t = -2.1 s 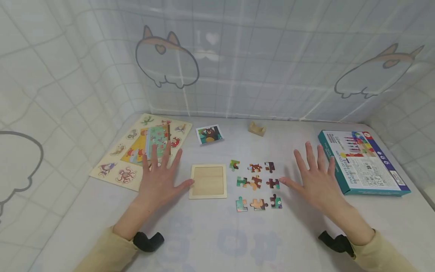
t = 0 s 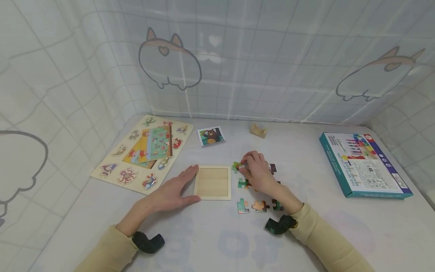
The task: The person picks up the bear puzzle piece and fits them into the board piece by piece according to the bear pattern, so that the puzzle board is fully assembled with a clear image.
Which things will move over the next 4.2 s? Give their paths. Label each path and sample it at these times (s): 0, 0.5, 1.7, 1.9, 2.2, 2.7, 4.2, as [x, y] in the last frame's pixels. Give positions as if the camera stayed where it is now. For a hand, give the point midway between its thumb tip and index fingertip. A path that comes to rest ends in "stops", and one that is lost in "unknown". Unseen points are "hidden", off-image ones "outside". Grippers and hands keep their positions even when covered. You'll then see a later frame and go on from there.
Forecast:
light green corner puzzle piece: [236, 166] [236, 165] [211, 172] [208, 172] [203, 173] stops
right hand: [235, 168] [236, 168] [209, 172] [206, 172] [202, 173] stops

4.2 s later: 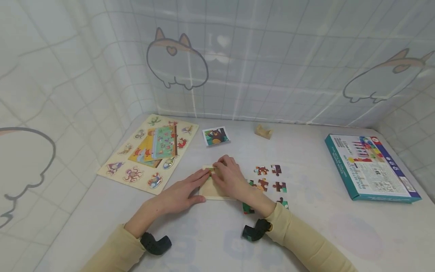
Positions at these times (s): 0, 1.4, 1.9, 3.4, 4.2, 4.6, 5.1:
bear face puzzle piece: [262, 171] [262, 169] [261, 170] [262, 169] [242, 169] [231, 170] [221, 172]
right hand: [206, 172] [260, 168] [258, 171] [259, 170] [238, 171] [230, 172] [218, 172]

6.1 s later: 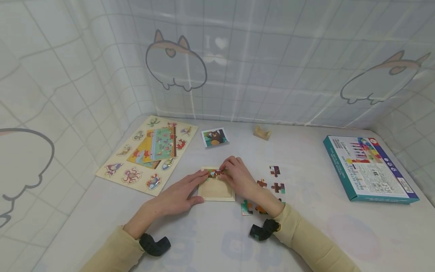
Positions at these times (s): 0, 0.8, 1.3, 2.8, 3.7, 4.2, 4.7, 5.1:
right hand: [214, 174] [213, 176] [212, 176] [216, 172] [220, 171] [255, 169] [273, 170] [272, 171]

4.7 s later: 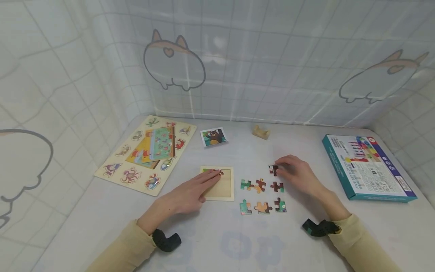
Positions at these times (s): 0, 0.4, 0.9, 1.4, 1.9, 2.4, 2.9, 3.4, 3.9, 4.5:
dark brown corner puzzle piece: [273, 169] [273, 169] [274, 170] [274, 169] [274, 168] [260, 164] [229, 171] stops
right hand: [272, 169] [271, 171] [272, 172] [272, 172] [273, 169] [258, 166] [226, 173] [220, 172] stops

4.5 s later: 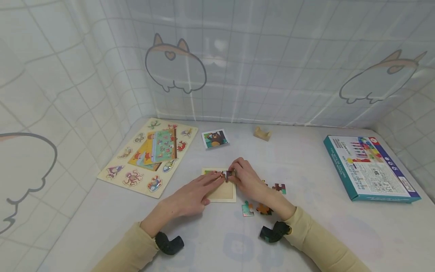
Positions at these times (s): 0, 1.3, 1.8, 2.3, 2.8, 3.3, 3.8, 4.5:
right hand: [223, 176] [221, 175] [222, 176] [223, 177] [223, 176] [234, 169] [245, 180] [245, 189]

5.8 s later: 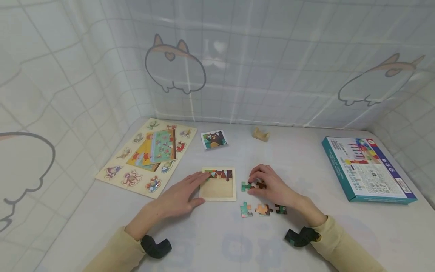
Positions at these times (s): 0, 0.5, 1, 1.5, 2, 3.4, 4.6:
teal green edge puzzle piece: [247, 187] [246, 186] [243, 183] [223, 182] [210, 182] stops
right hand: [244, 190] [244, 189] [241, 186] [219, 185] [206, 185] [206, 185] [215, 173]

